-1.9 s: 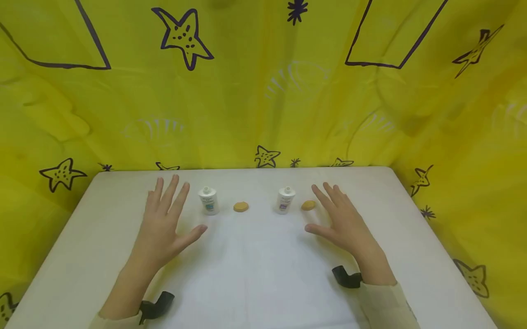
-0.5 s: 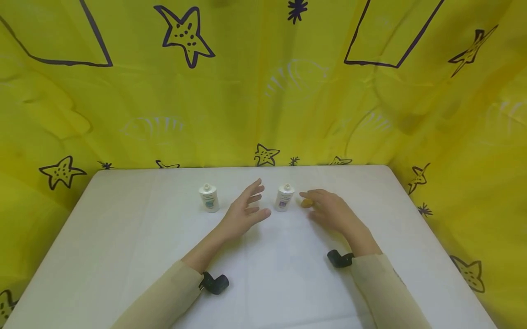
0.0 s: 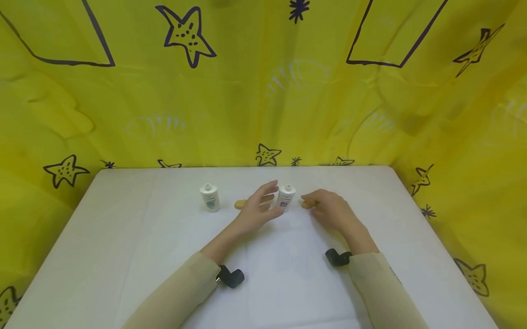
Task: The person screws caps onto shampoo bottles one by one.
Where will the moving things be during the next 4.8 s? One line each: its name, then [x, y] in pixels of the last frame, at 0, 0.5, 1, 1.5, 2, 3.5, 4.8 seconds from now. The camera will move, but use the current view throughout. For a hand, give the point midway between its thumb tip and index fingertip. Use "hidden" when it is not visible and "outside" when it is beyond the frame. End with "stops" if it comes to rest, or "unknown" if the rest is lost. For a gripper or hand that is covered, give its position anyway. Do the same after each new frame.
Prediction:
white shampoo bottle with purple label: [286, 197] [286, 197] [283, 198] [274, 202] [265, 211] [263, 232] [262, 234]
orange bottle cap: [307, 204] [309, 203] [306, 204] [301, 199] [290, 202] [277, 220] [277, 223]
left hand: [284, 196] [291, 196] [288, 197] [279, 201] [269, 211] [269, 235] [270, 235]
right hand: [311, 204] [312, 206] [309, 204] [303, 200] [293, 204] [283, 223] [284, 229]

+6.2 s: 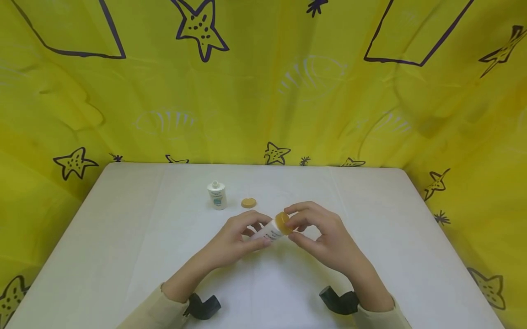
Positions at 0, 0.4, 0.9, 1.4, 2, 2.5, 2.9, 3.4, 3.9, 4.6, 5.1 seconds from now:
orange bottle cap: [283, 223] [285, 227] [285, 229] [283, 224] [281, 224] [283, 227] [286, 229] [285, 228] [281, 224] [283, 232] [285, 234]

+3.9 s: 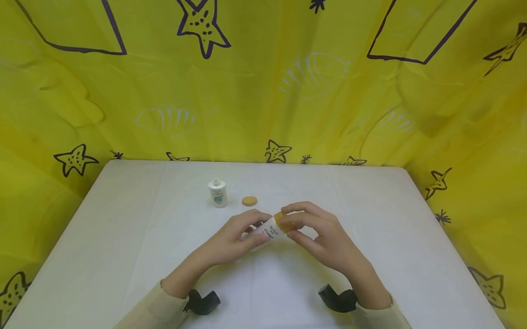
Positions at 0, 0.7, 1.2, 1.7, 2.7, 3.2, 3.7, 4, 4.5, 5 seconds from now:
white shampoo bottle with purple label: [267, 232] [267, 239] [270, 240] [271, 236] [268, 231] [273, 230] [274, 236] [273, 225] [288, 210] [303, 202]
orange bottle cap: [282, 222] [284, 231] [286, 232] [288, 230] [285, 225] [285, 225] [285, 222] [278, 209] [291, 192] [307, 189]
left hand: [277, 231] [277, 237] [280, 240] [282, 238] [278, 233] [278, 231] [284, 236] [280, 221] [295, 203] [309, 197]
right hand: [288, 231] [287, 238] [287, 238] [286, 235] [286, 226] [286, 226] [290, 222] [293, 221] [302, 212] [315, 203]

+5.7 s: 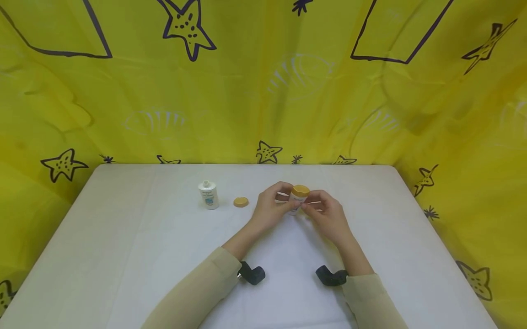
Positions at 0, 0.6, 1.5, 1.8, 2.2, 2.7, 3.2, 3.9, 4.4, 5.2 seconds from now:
white shampoo bottle with teal label: [209, 196] [209, 196] [209, 196] [209, 196] [209, 196] [208, 196] [209, 197] [219, 198] [225, 207] [238, 228]
orange bottle cap: [240, 202] [240, 202] [240, 202] [240, 202] [240, 202] [239, 201] [240, 204] [247, 202] [255, 200] [252, 209]
left hand: [302, 197] [291, 195] [206, 205] [200, 197] [204, 192] [213, 194] [213, 196] [225, 196] [232, 207] [244, 229]
right hand: [307, 201] [311, 197] [255, 209] [246, 202] [243, 199] [243, 202] [243, 205] [250, 203] [261, 201] [257, 211]

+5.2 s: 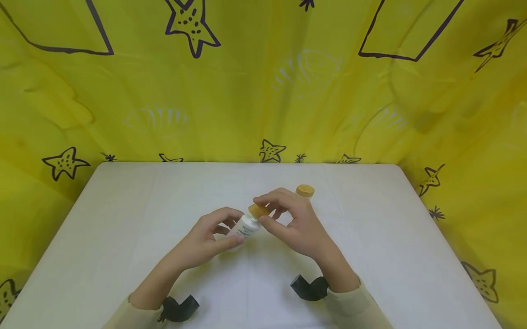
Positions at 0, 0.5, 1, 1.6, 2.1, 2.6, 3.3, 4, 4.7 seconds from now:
orange bottle cap: [258, 211] [253, 215] [248, 214] [250, 217] [252, 220] [248, 214] [249, 216] [250, 219] [254, 216]
right hand: [262, 212] [257, 218] [258, 216] [257, 224] [258, 227] [255, 223] [256, 223] [256, 226] [251, 216]

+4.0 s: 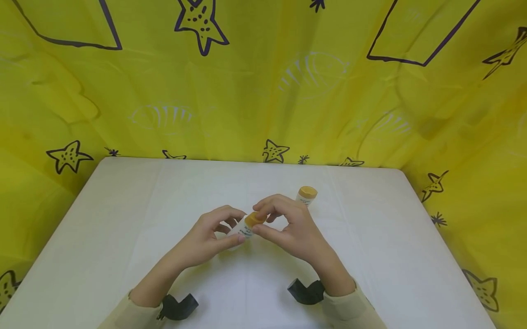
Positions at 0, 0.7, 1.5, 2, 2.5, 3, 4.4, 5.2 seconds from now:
white shampoo bottle with teal label: [242, 230] [240, 226] [237, 244] [238, 238] [237, 234] [238, 231] [241, 227] [244, 226]
orange bottle cap: [254, 219] [258, 216] [256, 230] [257, 230] [257, 227] [259, 222] stops
right hand: [260, 227] [255, 216] [260, 238] [260, 238] [260, 235] [259, 227] [258, 223] [257, 220]

